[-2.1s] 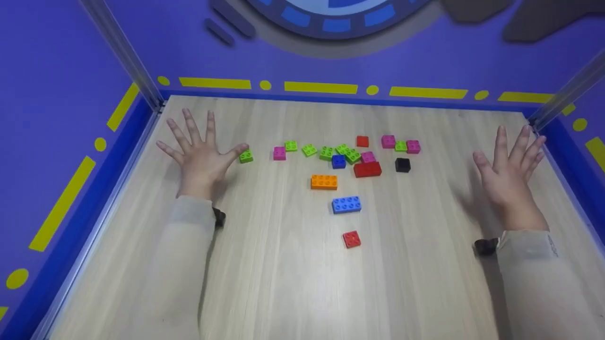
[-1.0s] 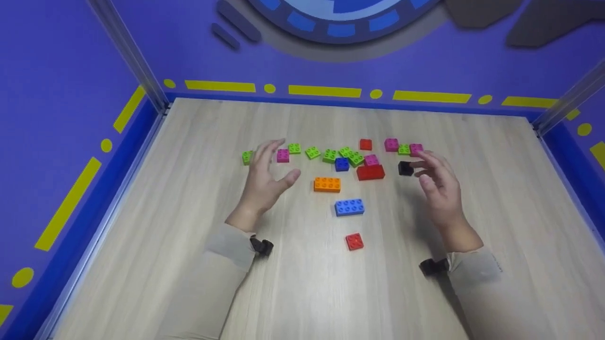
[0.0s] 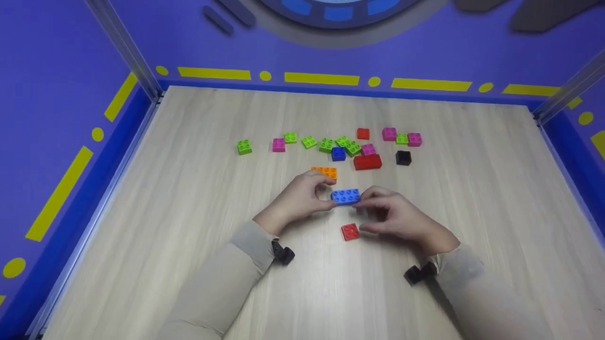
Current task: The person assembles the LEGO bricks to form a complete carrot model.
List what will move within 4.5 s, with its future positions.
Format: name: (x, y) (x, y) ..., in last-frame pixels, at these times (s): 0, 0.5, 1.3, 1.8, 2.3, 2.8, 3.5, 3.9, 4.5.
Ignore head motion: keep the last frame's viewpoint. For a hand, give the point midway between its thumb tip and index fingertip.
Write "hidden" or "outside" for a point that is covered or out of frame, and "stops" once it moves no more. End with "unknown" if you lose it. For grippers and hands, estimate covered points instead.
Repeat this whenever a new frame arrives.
long light blue brick: (345, 196) (345, 196) (346, 197) (343, 193) (347, 203) (348, 214) (350, 219) stops
left hand: (339, 197) (340, 200) (342, 201) (338, 198) (339, 210) (343, 219) (345, 224) (349, 225) (353, 224)
right hand: (359, 222) (357, 234) (358, 231) stops

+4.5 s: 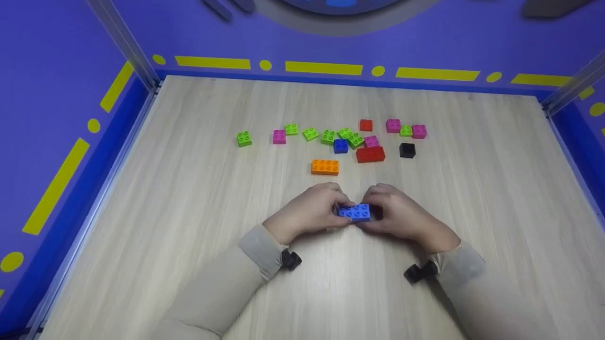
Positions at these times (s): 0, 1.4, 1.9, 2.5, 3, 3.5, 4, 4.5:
long light blue brick: (354, 212) (356, 215) (356, 204) (358, 197) stops
long orange brick: (325, 167) (325, 167) (325, 167) (326, 167) (328, 167) (339, 179) (347, 188) (348, 191)
left hand: (355, 218) (359, 219) (347, 185) (323, 170) (325, 172) (335, 184) (342, 192) (349, 197)
right hand: (361, 222) (360, 221) (361, 212) (362, 204) stops

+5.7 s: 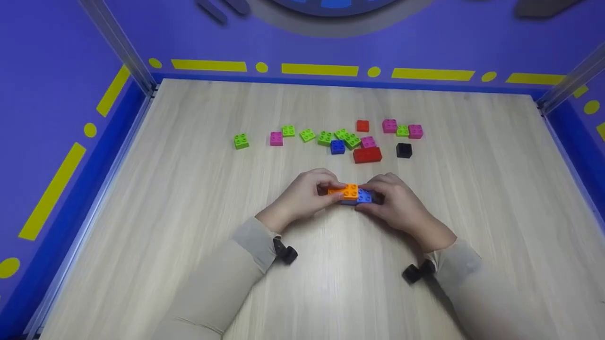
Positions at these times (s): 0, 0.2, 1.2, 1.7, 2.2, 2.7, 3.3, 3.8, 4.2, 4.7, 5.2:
long red brick: (367, 154) (367, 154) (367, 154) (367, 154) (367, 154) (371, 162) (376, 169) (374, 181) (372, 188) stops
right hand: (360, 202) (360, 202) (360, 201) (363, 191) (376, 164) (378, 170) (379, 172) (377, 185) (376, 191) (375, 196) (371, 196)

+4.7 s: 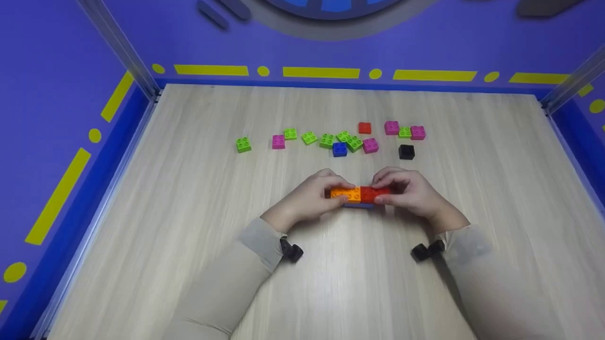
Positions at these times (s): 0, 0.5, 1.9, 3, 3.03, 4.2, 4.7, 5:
long light blue brick: (357, 205) (357, 205) (356, 195) (359, 190) stops
long orange brick: (346, 195) (346, 194) (344, 184) (347, 178) stops
long red brick: (375, 195) (374, 195) (374, 185) (377, 179) stops
lime green square brick: (243, 144) (243, 144) (242, 143) (253, 139) (255, 138) (322, 158) (336, 173) (338, 174)
left hand: (353, 197) (354, 197) (253, 140) (259, 141) (261, 141) (327, 163) (341, 177) (343, 179)
right hand: (377, 198) (374, 199) (373, 186) stops

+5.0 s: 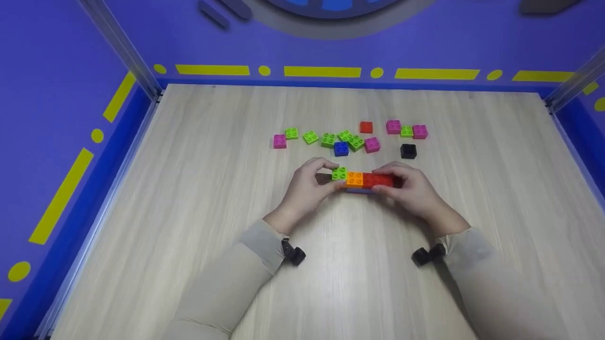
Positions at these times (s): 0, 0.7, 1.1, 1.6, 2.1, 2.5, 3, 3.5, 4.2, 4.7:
long red brick: (378, 180) (378, 180) (378, 180) (378, 181) (377, 181) (376, 181) (373, 178) (371, 176) stops
black square brick: (408, 151) (408, 151) (408, 151) (408, 151) (408, 151) (408, 151) (406, 157) (399, 155) (383, 170) (380, 172)
right hand: (375, 185) (375, 184) (375, 184) (374, 184) (384, 171) (413, 156) (411, 162) (404, 159) (388, 175) (383, 177)

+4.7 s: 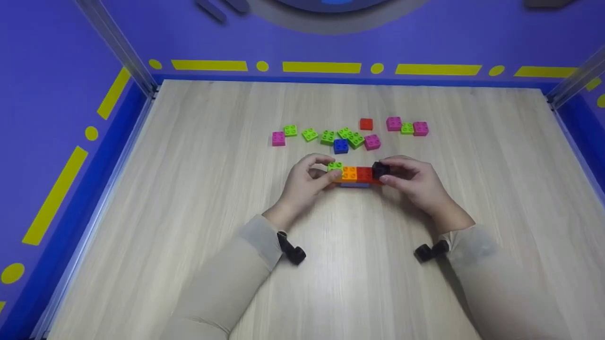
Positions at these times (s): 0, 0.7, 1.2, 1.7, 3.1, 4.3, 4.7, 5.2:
pink square brick: (278, 138) (278, 138) (278, 138) (278, 138) (278, 138) (281, 140) (286, 140) (313, 138)
left hand: (341, 170) (341, 170) (341, 170) (340, 169) (304, 143) (286, 142) (293, 143) (320, 142)

